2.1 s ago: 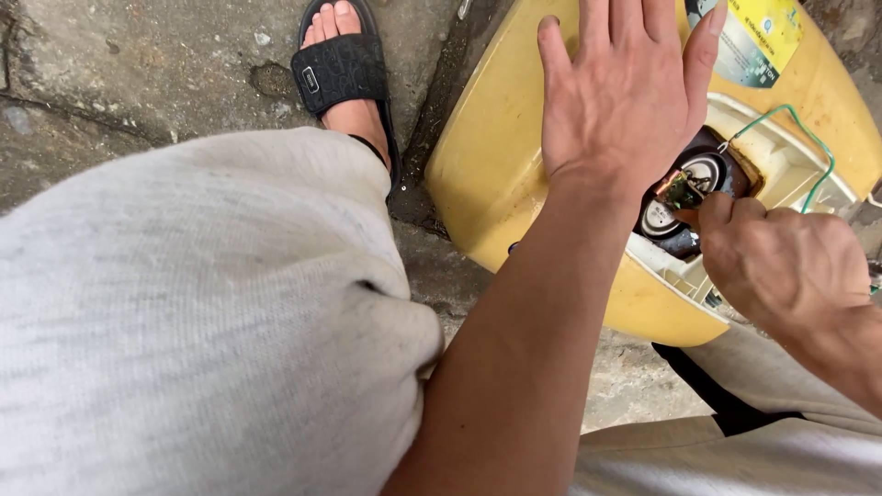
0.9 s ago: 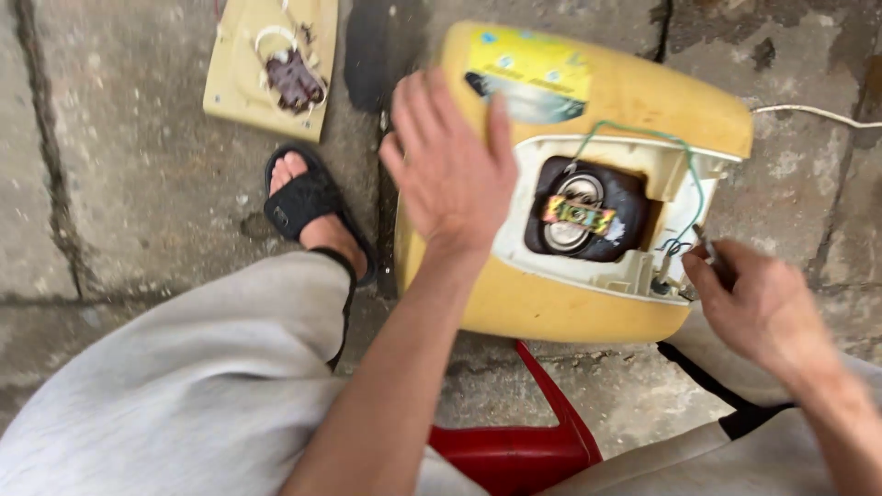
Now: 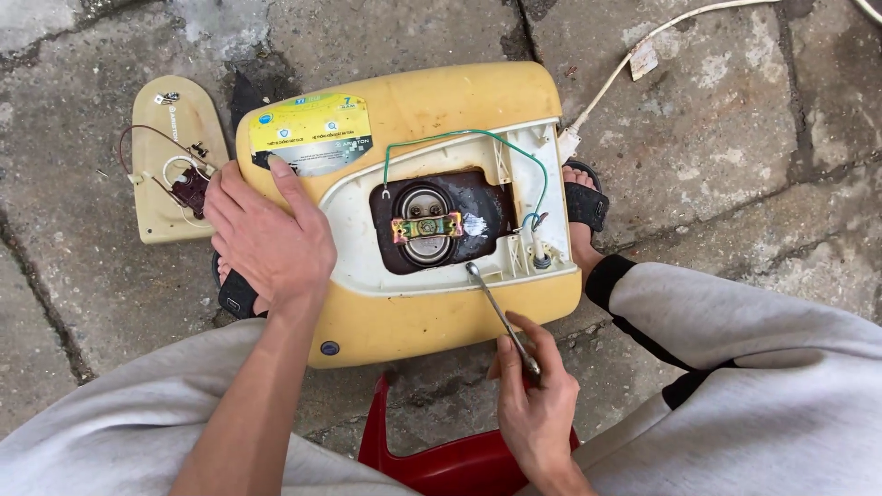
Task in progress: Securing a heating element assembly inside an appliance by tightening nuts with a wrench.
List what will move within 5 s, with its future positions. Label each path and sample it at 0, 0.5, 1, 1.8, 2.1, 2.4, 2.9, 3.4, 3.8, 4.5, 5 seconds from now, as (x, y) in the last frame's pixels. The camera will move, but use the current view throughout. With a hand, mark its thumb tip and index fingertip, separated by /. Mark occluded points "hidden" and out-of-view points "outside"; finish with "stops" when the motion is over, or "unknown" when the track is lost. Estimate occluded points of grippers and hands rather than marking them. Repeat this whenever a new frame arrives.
silver combination wrench: (503, 318) (481, 284) (468, 295) (464, 334) (467, 308) (471, 299) (472, 318) (462, 322) (473, 288) (773, 142) (647, 170)
right hand: (505, 342)/(506, 318) (485, 312)/(480, 345) (471, 328)/(454, 332) (472, 359)/(460, 395) (476, 332)/(470, 373) (476, 320)/(475, 358) (481, 338)/(478, 376) (472, 344)/(470, 382) (486, 299)/(489, 344) (789, 173)/(727, 219) (653, 161)/(673, 192)

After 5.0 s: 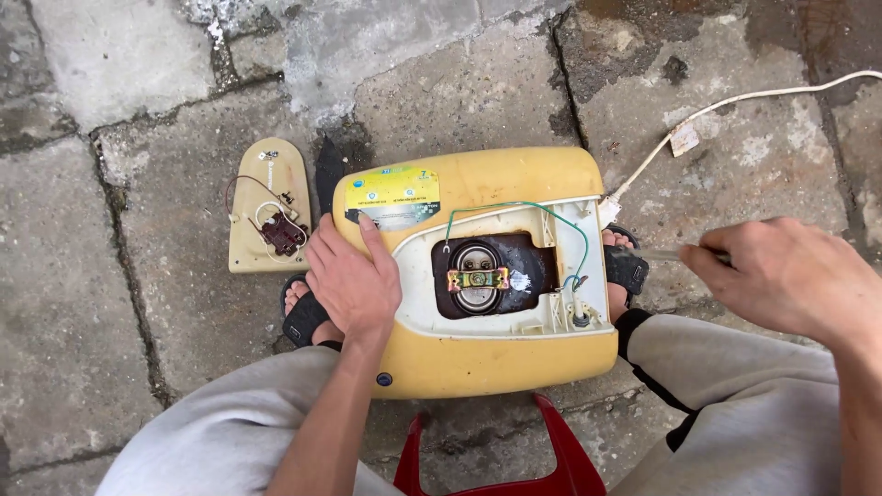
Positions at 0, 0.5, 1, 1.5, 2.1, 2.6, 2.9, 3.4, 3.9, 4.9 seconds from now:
silver combination wrench: (675, 255) (642, 263) (524, 269) (510, 258) (515, 267) (569, 264) (551, 363) (512, 362) (517, 382) (497, 377)
right hand: (679, 249)/(700, 276) (669, 273)/(689, 305) (547, 279)/(547, 289) (535, 263)/(535, 273) (536, 269)/(540, 283) (584, 264)/(608, 286) (564, 383)/(567, 416) (517, 382)/(505, 418) (526, 405)/(521, 450) (510, 393)/(514, 444)

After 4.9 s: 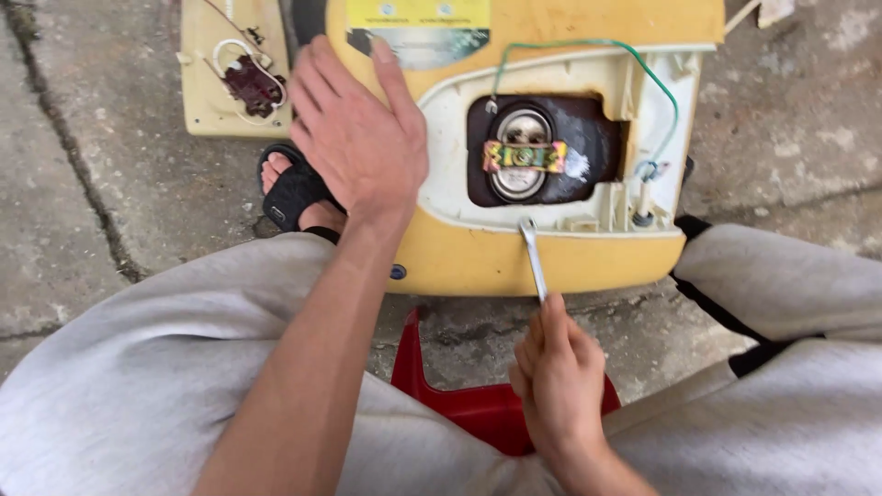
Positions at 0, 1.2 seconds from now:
right hand: (553, 297)/(555, 352) outside

